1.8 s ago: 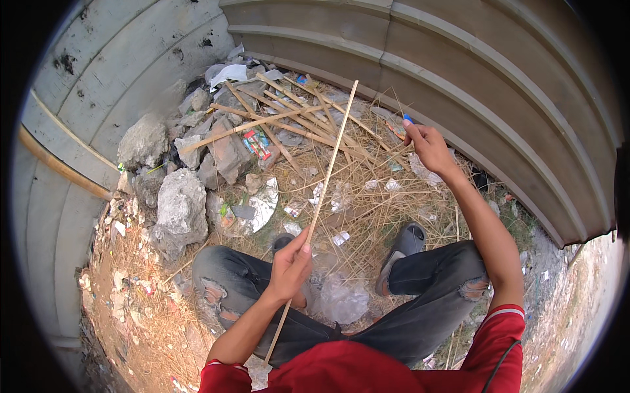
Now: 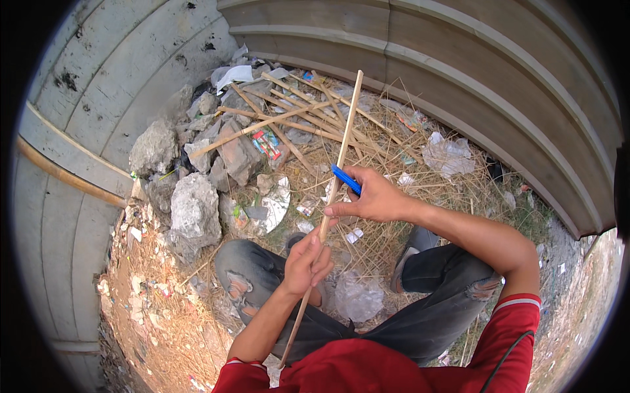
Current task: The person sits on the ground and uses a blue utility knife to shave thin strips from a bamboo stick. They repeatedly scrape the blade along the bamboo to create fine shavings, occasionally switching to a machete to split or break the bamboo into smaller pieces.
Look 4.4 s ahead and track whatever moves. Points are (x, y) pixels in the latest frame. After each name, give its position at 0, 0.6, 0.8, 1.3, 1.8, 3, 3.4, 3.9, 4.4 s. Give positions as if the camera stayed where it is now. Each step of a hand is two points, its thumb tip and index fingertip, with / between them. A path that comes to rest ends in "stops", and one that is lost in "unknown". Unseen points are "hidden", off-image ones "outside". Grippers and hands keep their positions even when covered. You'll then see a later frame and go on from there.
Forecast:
long flat bamboo stick: (326, 221) (331, 217) (316, 212) (312, 218) (349, 226) (314, 233) (339, 250) (318, 231) (338, 240)
blue utility knife: (348, 181) (351, 188) (370, 159) (336, 182) (440, 106) (338, 218) (435, 105) (345, 215) (424, 109)
left hand: (314, 235)/(335, 221) (322, 243)/(331, 221) (313, 238)/(320, 214) (315, 232)/(320, 212) (337, 261)/(342, 235) (321, 236)/(317, 211) (336, 265)/(340, 240) (316, 241)/(321, 216) (323, 260)/(339, 241)
right hand: (329, 205)/(342, 193) (344, 195)/(367, 196) (353, 173)/(373, 181) (335, 173)/(357, 178) (423, 102)/(414, 114) (335, 224)/(356, 215) (423, 104)/(434, 129) (338, 221)/(359, 217) (416, 107)/(428, 132)

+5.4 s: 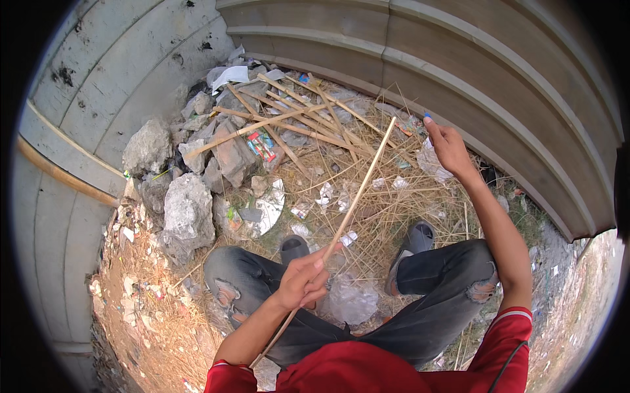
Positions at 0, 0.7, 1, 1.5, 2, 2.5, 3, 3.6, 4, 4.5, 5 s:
long flat bamboo stick: (336, 242) (319, 232) (314, 237) (330, 247) (333, 249) (310, 251) (326, 252) (326, 254) (314, 250) (321, 253) (320, 252)
blue utility knife: (429, 120) (359, 194) (342, 207) (422, 110) (391, 141) (339, 223) (420, 117) (394, 129) (346, 220) (419, 118) (362, 169)
left hand: (321, 261)/(339, 246) (316, 245)/(325, 222) (315, 243)/(320, 221) (329, 264)/(331, 238) (332, 259)/(334, 231) (315, 241)/(317, 217) (324, 262)/(329, 237) (320, 260)/(334, 239) (312, 243)/(325, 224) (317, 257)/(336, 241) (312, 249)/(336, 233)
right hand: (425, 119)/(432, 144) (343, 207)/(367, 207) (335, 209)/(361, 209) (415, 111)/(409, 134) (366, 161)/(368, 161) (333, 231)/(353, 224) (417, 119)/(427, 142) (377, 144)/(396, 160) (340, 227)/(361, 221) (414, 119)/(423, 145) (344, 189)/(359, 197)

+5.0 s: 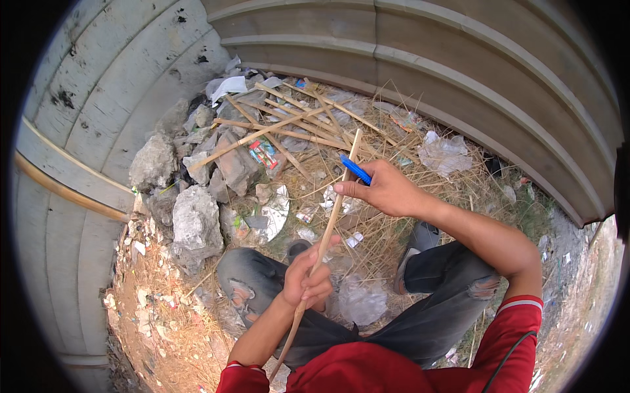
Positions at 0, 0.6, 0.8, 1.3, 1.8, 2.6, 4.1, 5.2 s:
blue utility knife: (356, 171) (384, 138) (382, 148) (342, 210) (374, 174) (410, 124) (411, 123) (373, 180)
left hand: (313, 252)/(336, 235) (317, 260)/(341, 245) (315, 255)/(337, 238) (312, 244)/(329, 228) (316, 252)/(330, 232) (334, 266)/(334, 240) (330, 264)/(331, 239) (319, 256)/(329, 234)
right hand: (339, 192)/(356, 199) (370, 148)/(390, 161) (372, 149)/(393, 166) (337, 211)/(363, 209) (362, 181)/(387, 189) (394, 128)/(395, 145) (388, 130)/(393, 147) (359, 190)/(386, 196)

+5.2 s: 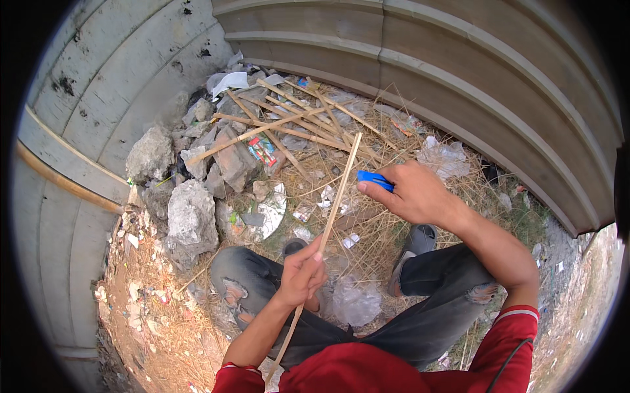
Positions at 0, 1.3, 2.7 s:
long flat bamboo stick: (319, 255) (122, 175) (365, 103)
blue utility knife: (376, 181) (359, 218) (366, 175)
left hand: (319, 255)/(329, 233) (27, 194)/(36, 164) (321, 207)/(338, 191)
right hand: (363, 190)/(388, 197) (342, 240)/(353, 233) (364, 173)/(380, 185)

